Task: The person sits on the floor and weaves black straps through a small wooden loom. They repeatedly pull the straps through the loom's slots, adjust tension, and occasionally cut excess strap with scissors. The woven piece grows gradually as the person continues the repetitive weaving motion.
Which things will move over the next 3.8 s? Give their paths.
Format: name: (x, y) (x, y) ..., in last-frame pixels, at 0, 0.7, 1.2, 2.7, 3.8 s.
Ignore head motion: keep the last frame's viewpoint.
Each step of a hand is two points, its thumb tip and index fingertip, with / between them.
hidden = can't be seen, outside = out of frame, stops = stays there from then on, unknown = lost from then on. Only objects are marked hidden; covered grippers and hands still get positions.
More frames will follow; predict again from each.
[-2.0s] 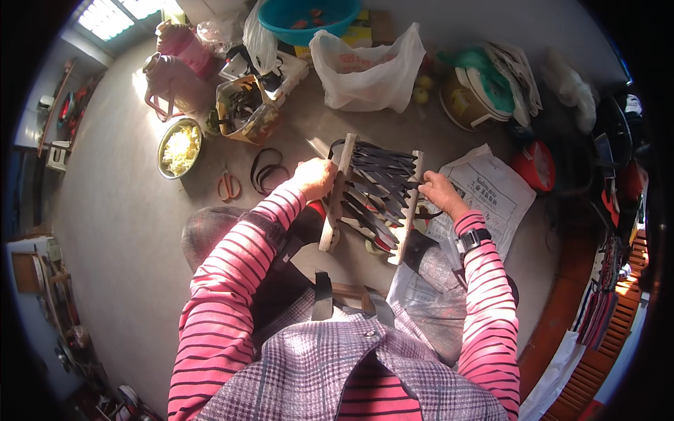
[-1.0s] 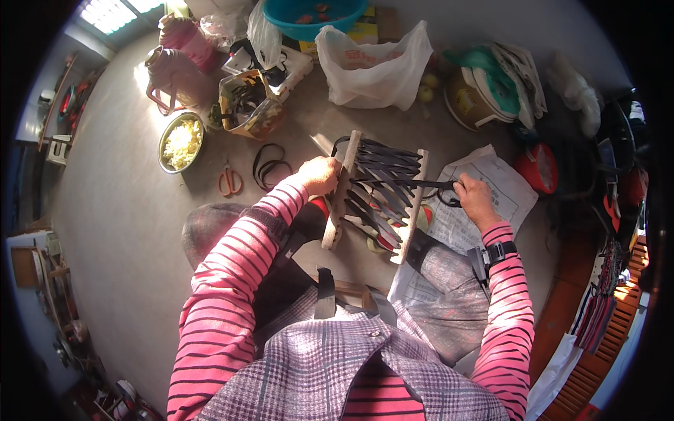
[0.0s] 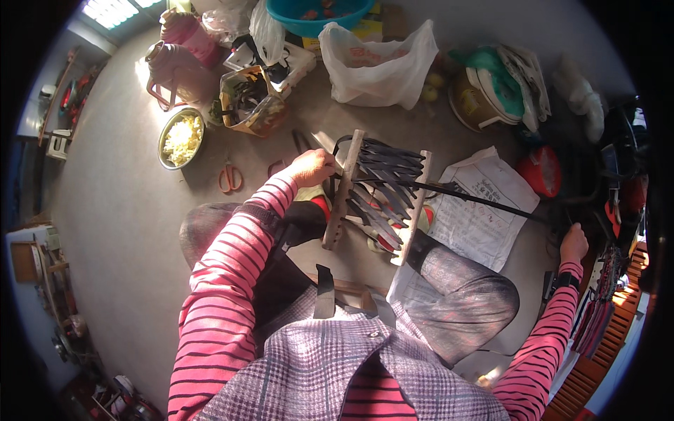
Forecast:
long black strap: (463, 196) (419, 184) (462, 192) (458, 190) (424, 186)
left hand: (332, 172)/(332, 172) (331, 173)/(330, 172) (331, 174)/(329, 173) (267, 171)/(263, 173) (277, 167)/(272, 167)
right hand: (571, 229)/(572, 228) (427, 186)/(433, 192) (516, 199)/(518, 198) (508, 199)/(510, 197) (433, 190)/(436, 193)

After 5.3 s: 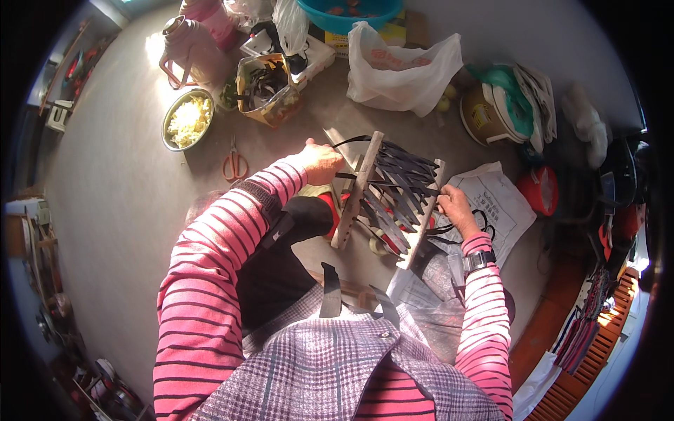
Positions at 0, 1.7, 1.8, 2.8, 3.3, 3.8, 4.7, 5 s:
long black strap: (434, 194) (456, 206) (456, 206) (446, 208) (442, 210) (444, 215) (446, 198) (445, 196)
left hand: (326, 174)/(329, 172) (359, 152)/(362, 143) (357, 151)/(361, 142) (360, 153)/(368, 148) (367, 149)/(371, 143) (384, 142)/(375, 143) (372, 145)/(369, 149) (391, 154)/(372, 147)
right hand: (439, 197)/(439, 198) (476, 205)/(478, 205) (477, 205)/(479, 205) (450, 198)/(454, 204) (440, 199)/(446, 206) (442, 190)/(454, 204) (454, 185)/(462, 198) (454, 185)/(463, 198)

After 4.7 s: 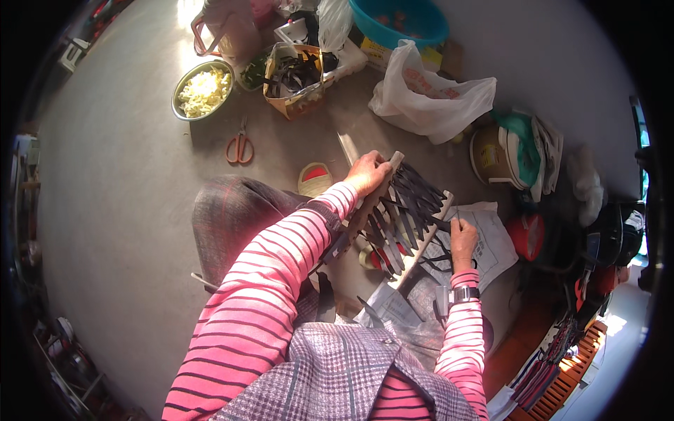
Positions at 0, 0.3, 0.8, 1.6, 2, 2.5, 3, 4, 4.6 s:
long black strap: (443, 227) (443, 226) (442, 229) (443, 228) (441, 224) (442, 240) (440, 236) (474, 265) (478, 267)
left hand: (387, 162)/(382, 165) (403, 175)/(386, 164) (388, 158)/(383, 169) (400, 168)/(385, 165) (396, 166)/(383, 164) (364, 173)/(362, 171) (371, 190)/(363, 182) (388, 209)/(392, 201) (384, 203)/(394, 193)
right hand: (454, 217)/(458, 230) (454, 217)/(459, 231) (452, 223)/(456, 233) (456, 220)/(459, 229) (452, 218)/(455, 226) (450, 212)/(455, 222) (448, 219)/(448, 222) (436, 224)/(440, 223) (439, 206)/(442, 202)

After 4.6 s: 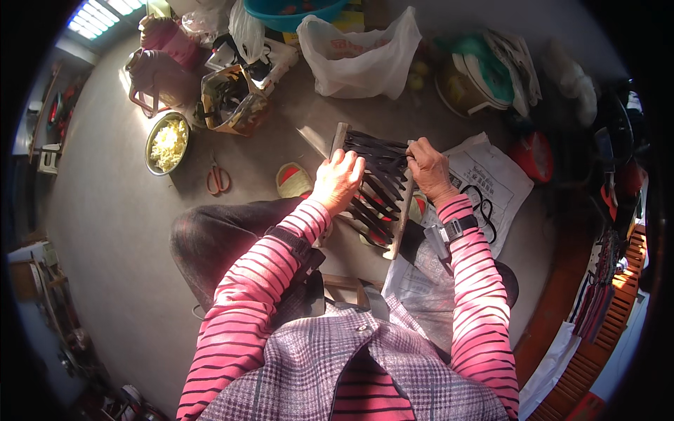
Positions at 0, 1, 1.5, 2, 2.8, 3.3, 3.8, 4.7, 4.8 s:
long black strap: (477, 208) (431, 202) (472, 197) (478, 201) (490, 219) stops
left hand: (351, 178)/(356, 164) (361, 189)/(369, 179) (359, 191)/(364, 181) (382, 177)/(376, 169) (374, 170)/(373, 163) (371, 168)/(375, 158) (376, 172)/(381, 165) (369, 172)/(373, 158) (373, 175)/(380, 161)
right hand: (411, 158)/(411, 153) (422, 179)/(421, 175) (422, 186)/(417, 179) (420, 180)/(419, 175) (412, 166)/(408, 160) (412, 163)/(408, 158) (404, 164)/(402, 161) stops

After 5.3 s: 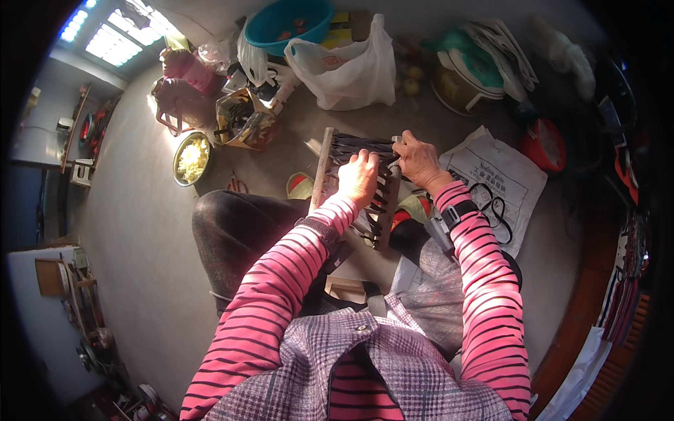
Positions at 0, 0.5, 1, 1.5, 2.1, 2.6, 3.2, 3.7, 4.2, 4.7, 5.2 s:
long black strap: (490, 208) (488, 209) (490, 209) (489, 210) (485, 208) (479, 205) (463, 202) (463, 202) (463, 202) (463, 202) (471, 202)
left hand: (369, 172)/(372, 160) (368, 176)/(371, 165) (364, 179)/(370, 169) (323, 166)/(315, 165) (326, 168)/(323, 172) (335, 154)/(326, 165) (331, 155)/(329, 165) (334, 156)/(331, 166) (332, 157)/(330, 166) (335, 164)/(326, 172) (333, 163)/(327, 169)
right hand: (399, 157)/(397, 154) (391, 159)/(390, 154) (410, 165)/(407, 159) (399, 160)/(411, 168) (403, 161)/(411, 162) (405, 158)/(415, 159) (401, 185)/(402, 188) (399, 180)/(404, 186) (401, 184)/(404, 188) (414, 168)/(418, 165) (410, 166)/(416, 174)

